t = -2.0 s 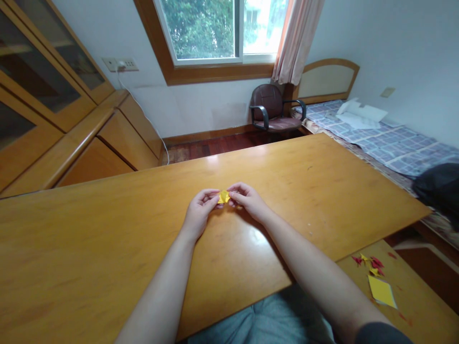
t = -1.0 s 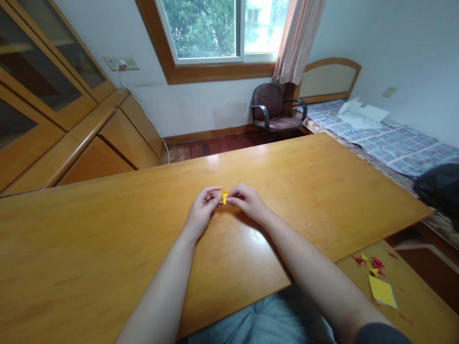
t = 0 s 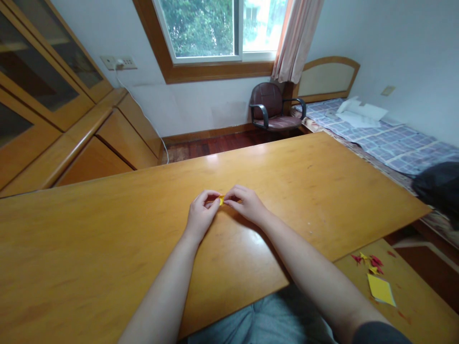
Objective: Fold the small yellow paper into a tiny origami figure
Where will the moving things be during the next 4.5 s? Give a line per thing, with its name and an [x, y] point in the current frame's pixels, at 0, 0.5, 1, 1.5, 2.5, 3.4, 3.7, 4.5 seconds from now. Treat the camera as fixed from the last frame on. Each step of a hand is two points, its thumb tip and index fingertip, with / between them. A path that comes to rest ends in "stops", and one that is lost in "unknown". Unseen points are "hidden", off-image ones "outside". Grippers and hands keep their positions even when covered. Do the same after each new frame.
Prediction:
right hand: [226, 202]/[225, 203] [226, 201]/[223, 197] [228, 198]/[225, 196] [227, 200]/[227, 194] [228, 197]/[231, 195] [229, 200]/[226, 202] stops

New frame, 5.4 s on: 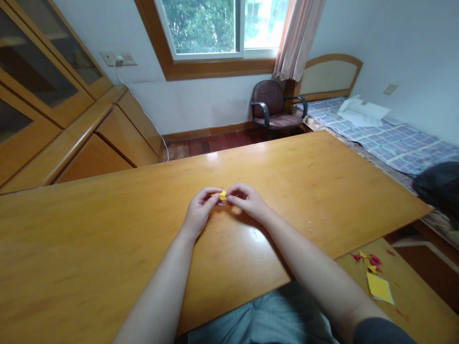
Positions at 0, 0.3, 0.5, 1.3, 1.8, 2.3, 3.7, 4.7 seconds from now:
right hand: [227, 199]/[228, 198] [226, 198]/[229, 195] [226, 197]/[229, 190] [225, 196]/[228, 196] [230, 192]/[229, 185] [228, 196]/[227, 195] [233, 193]/[230, 195] [227, 196]/[226, 192]

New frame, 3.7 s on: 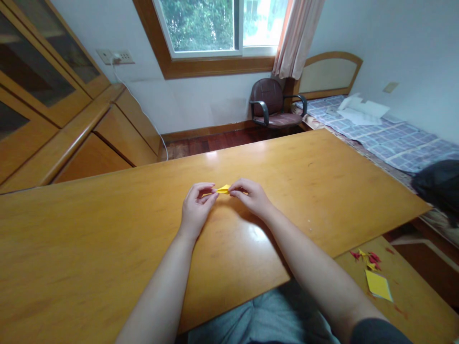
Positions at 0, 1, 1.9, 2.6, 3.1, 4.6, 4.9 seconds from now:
small folded yellow origami paper: [224, 189] [222, 194] [223, 194] [225, 198] [224, 201] [222, 194] [222, 192]
left hand: [217, 194]/[213, 189] [223, 197]/[218, 187] [219, 193]/[220, 193] [223, 197]/[222, 196] [222, 196]/[222, 199] [220, 193]/[219, 195] [219, 193]/[217, 191]
right hand: [232, 193]/[229, 195] [226, 195]/[225, 192] [225, 198]/[228, 192] [227, 195]/[228, 195] [225, 198]/[227, 198] stops

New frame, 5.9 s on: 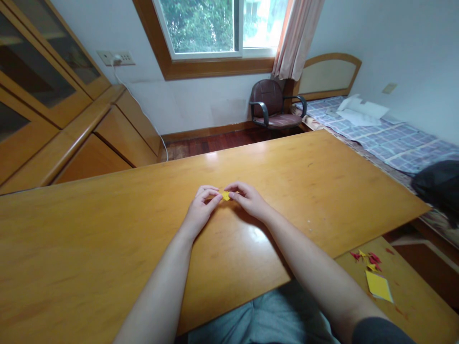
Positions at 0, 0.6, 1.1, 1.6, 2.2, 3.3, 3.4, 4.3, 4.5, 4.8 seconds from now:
left hand: [222, 196]/[221, 199] [222, 196]/[217, 194] [224, 198]/[221, 194] [225, 200]/[222, 195] [225, 200]/[222, 192] [218, 194]/[215, 190] [216, 193]/[213, 190] [222, 194]/[217, 192] stops
right hand: [230, 195]/[226, 192] [229, 193]/[229, 188] [228, 194]/[229, 188] [230, 190]/[233, 185] [231, 190]/[234, 185] [229, 191]/[232, 184] [228, 194]/[230, 186] [225, 195]/[225, 191] stops

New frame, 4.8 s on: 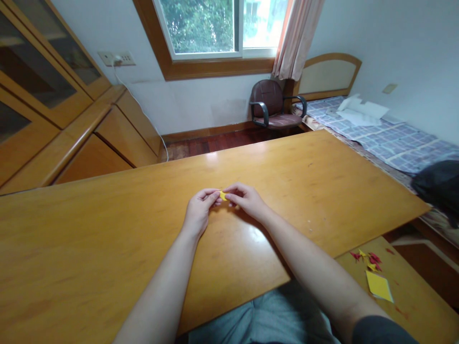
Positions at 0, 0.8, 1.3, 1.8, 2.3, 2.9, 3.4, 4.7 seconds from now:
left hand: [221, 194]/[218, 192] [218, 191]/[218, 196] [220, 194]/[218, 191] [220, 193]/[218, 193] [218, 192]/[216, 193] [224, 196]/[222, 201] stops

